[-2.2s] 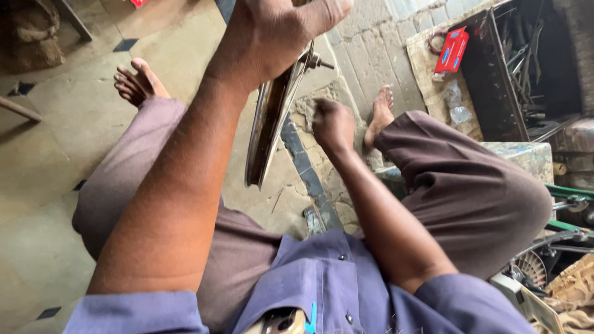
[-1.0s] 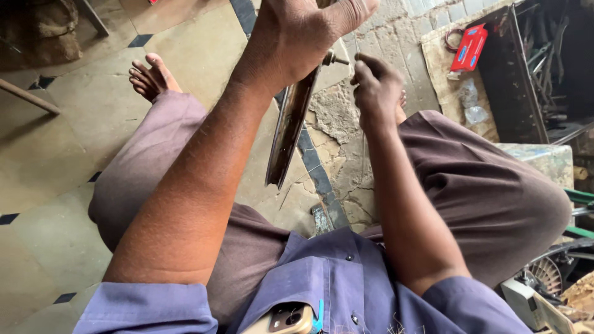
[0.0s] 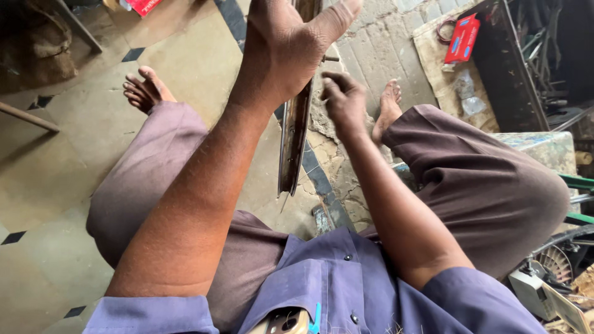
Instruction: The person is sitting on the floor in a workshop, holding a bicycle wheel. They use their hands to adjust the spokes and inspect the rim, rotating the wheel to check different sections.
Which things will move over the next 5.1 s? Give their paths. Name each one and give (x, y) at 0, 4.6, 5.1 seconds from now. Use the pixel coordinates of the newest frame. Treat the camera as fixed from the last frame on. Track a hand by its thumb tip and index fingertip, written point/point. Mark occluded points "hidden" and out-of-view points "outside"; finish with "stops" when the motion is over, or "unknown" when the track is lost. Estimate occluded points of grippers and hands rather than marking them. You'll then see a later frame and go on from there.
right hand: (328, 78)/(324, 73) (320, 77)/(323, 64) (356, 74)/(357, 73)

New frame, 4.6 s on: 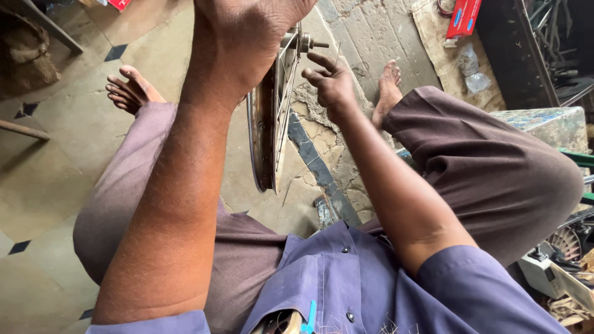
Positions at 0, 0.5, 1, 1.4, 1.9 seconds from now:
spoked metal bicycle wheel: hidden hidden hidden (331, 41) (316, 37)
right hand: (307, 72)/(310, 57) (346, 64)/(346, 62) (384, 89)/(386, 87) (359, 80)/(357, 66) (319, 91)/(312, 82)

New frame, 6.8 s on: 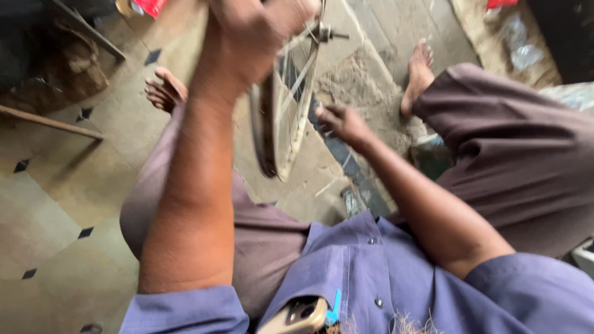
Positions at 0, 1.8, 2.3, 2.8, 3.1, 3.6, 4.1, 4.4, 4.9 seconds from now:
spoked metal bicycle wheel: (288, 58) (285, 96) (308, 82) (331, 69) (325, 65) (328, 83) (351, 117) (358, 101) (354, 130)
small round metal spoke key: hidden hidden hidden hidden hidden outside outside (447, 40) (414, 55)
left hand: (318, 10)/outside outside unknown
right hand: (320, 115)/(320, 113) (283, 119)/(274, 117) outside outside (583, 180)/outside outside outside (455, 35)/(451, 17) (412, 65)/(409, 50)

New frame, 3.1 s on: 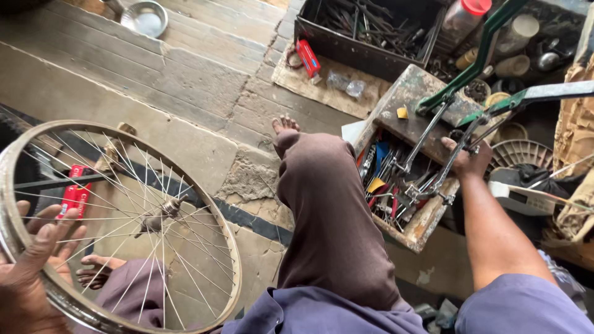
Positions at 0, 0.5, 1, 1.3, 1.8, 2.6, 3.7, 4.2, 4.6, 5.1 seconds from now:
spoked metal bicycle wheel: (135, 223) (135, 237) (166, 248) (166, 233) (166, 259) (176, 233) (178, 227) (177, 228) (162, 217) (150, 219)
small round metal spoke key: hidden (525, 149) (268, 125) (185, 167) (197, 174) hidden hidden (184, 171) (172, 162) (168, 174)
left hand: (50, 232)/(25, 213) (70, 239)/(41, 221) (154, 235)/(129, 208) (149, 249)/(121, 215) (159, 245)/(128, 225) (170, 223)/(130, 198) (166, 232)/(131, 211) (179, 229)/(140, 200) (155, 221)/(128, 196) (112, 210)/(114, 199)
right hand: (447, 137)/(467, 133) (511, 146)/(518, 144) (273, 150)/(269, 110) (178, 167)/(182, 151) (194, 183)/(198, 169) (156, 191)/(153, 193) (166, 187)/(177, 179) (173, 179)/(174, 157) (160, 171)/(170, 151) (169, 189)/(173, 149)

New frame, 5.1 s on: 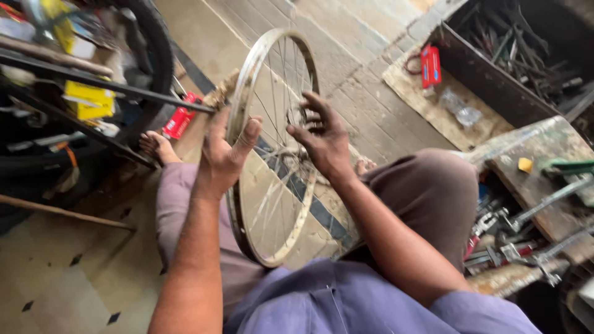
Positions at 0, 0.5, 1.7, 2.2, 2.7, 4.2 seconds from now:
spoked metal bicycle wheel: (275, 150) (285, 151) (284, 154) (287, 152) (287, 152) (293, 144)
small round metal spoke key: (295, 116) (289, 125) (296, 119) (289, 134) (289, 128) hidden
left hand: (255, 128)/(250, 120) (257, 127)/(257, 103) (268, 134)/(265, 114) (264, 134)/(263, 113) (261, 132)/(258, 112) (255, 127)/(254, 106)
right hand: (291, 131)/(308, 95) (299, 121)/(288, 118) (307, 116)/(294, 117) (291, 129)/(286, 124) (297, 121)/(292, 117) (274, 134)/(270, 115)

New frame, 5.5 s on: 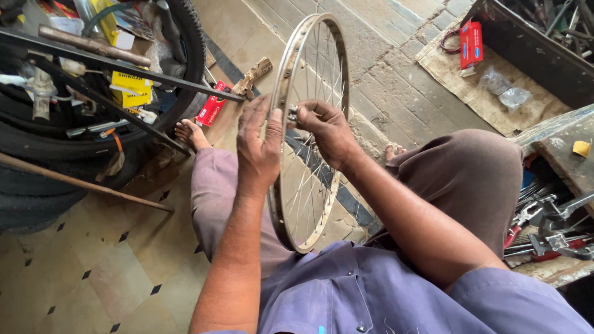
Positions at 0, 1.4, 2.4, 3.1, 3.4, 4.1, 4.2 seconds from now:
spoked metal bicycle wheel: (309, 135) (307, 146) (308, 150) (308, 149) (309, 148) (312, 149) (314, 151)
left hand: (276, 114)/(274, 97) (284, 126)/(282, 101) (282, 122)/(281, 104) (275, 126)/(271, 107) (278, 118)/(274, 102) (282, 120)/(275, 101) (289, 125)/(284, 105)
right hand: (301, 110)/(294, 110) (301, 118)/(287, 112) (288, 129)/(275, 115) (291, 128)/(274, 112) (288, 124)/(291, 104) (301, 112)/(292, 110) (298, 111)/(287, 113)

